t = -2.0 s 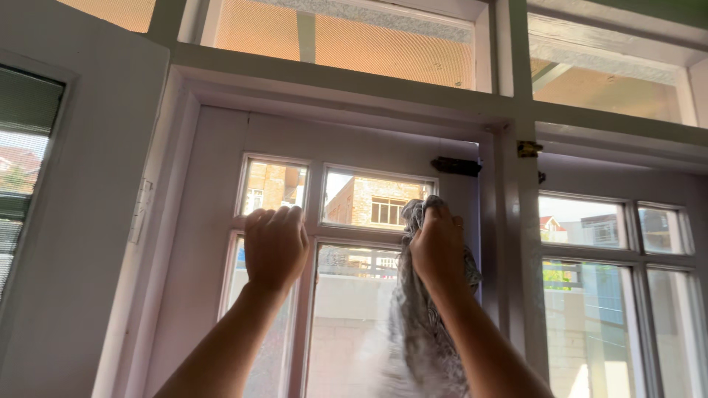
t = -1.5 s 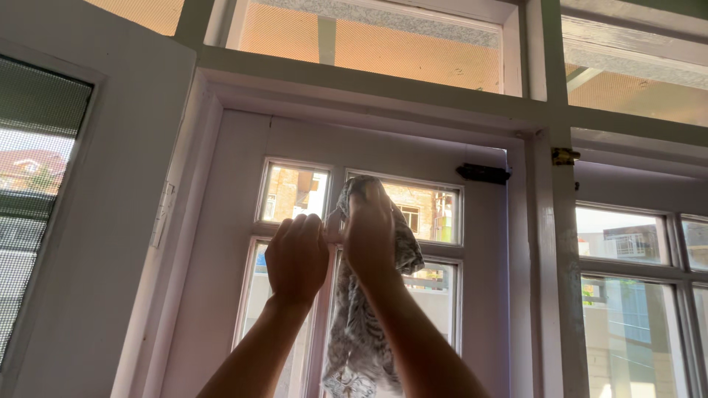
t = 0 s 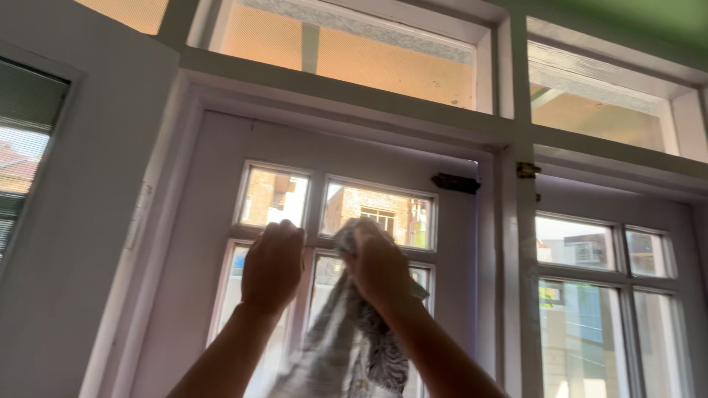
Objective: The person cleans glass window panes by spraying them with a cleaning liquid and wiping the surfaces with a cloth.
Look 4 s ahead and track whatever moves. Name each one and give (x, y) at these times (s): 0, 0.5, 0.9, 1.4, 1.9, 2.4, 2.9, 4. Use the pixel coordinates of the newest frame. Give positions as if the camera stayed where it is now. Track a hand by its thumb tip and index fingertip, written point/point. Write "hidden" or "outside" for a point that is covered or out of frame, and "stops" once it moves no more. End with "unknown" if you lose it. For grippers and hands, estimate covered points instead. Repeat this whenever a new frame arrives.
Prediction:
grey patterned cloth: (354, 321) (384, 292) (345, 293) (345, 335) outside (312, 354) (372, 384) (339, 359)
left hand: (297, 237)/(300, 238) (291, 235)/(298, 243) (308, 232)/(308, 241) (287, 232)/(291, 238) (301, 246)/(307, 236) (290, 252)/(299, 235) (300, 250)/(295, 222) (297, 275)/(291, 232)
right hand: (341, 244)/(356, 229) (399, 208)/(415, 204) (338, 212)/(345, 195) (334, 244)/(343, 224) (320, 359)/(331, 338) (325, 281)/(321, 267) (393, 288)/(397, 277) (361, 286)/(355, 274)

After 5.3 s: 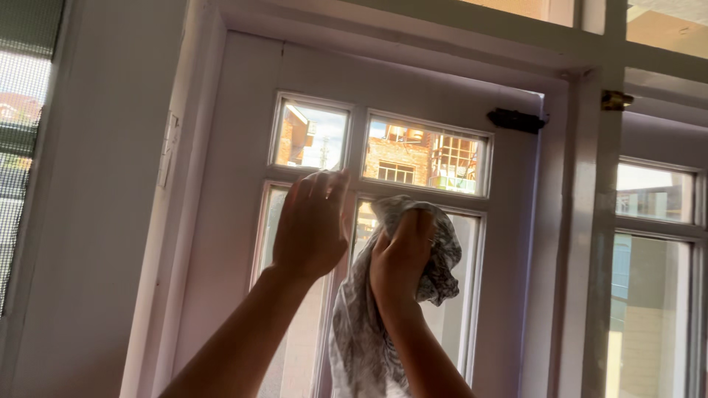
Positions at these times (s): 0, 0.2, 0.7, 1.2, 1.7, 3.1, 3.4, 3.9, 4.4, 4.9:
grey patterned cloth: (387, 287) (378, 305) outside (370, 324) outside (356, 303) (375, 286) (392, 309) outside outside
left hand: (339, 209)/(341, 171) (334, 213)/(335, 177) (311, 243)/(320, 206) (289, 371)/(298, 345) (308, 379)/(318, 359) (325, 360)/(337, 330) (331, 346)/(347, 315) (319, 376)/(334, 343) outside outside
right hand: (389, 223)/(403, 206) (370, 265)/(374, 245) outside (390, 272)/(402, 251) outside (358, 256)/(357, 233) (358, 264)/(357, 230) (401, 289)/(434, 274) outside outside

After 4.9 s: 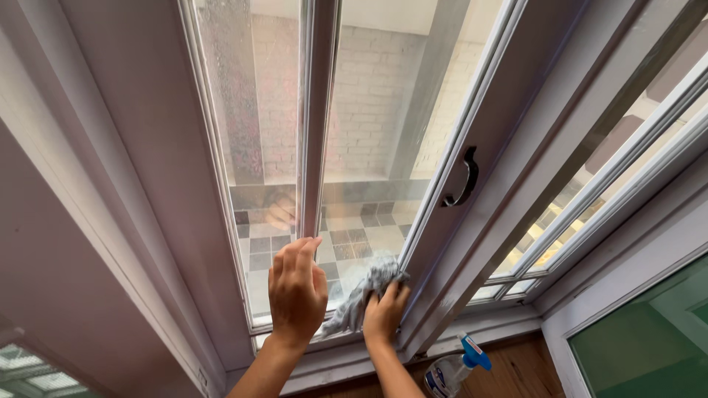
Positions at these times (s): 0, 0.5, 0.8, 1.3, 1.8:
grey patterned cloth: (365, 293) (332, 215) (343, 285) (322, 252) (324, 336)
left hand: (311, 265)/(315, 237) (303, 266)/(308, 253) (316, 276)/(319, 267) (287, 290)/(295, 286) (296, 338)/(300, 336)
right hand: (376, 289)/(395, 275) (355, 217)/(372, 203) (339, 302)/(335, 290) (318, 255)/(325, 242) (322, 340)/(318, 338)

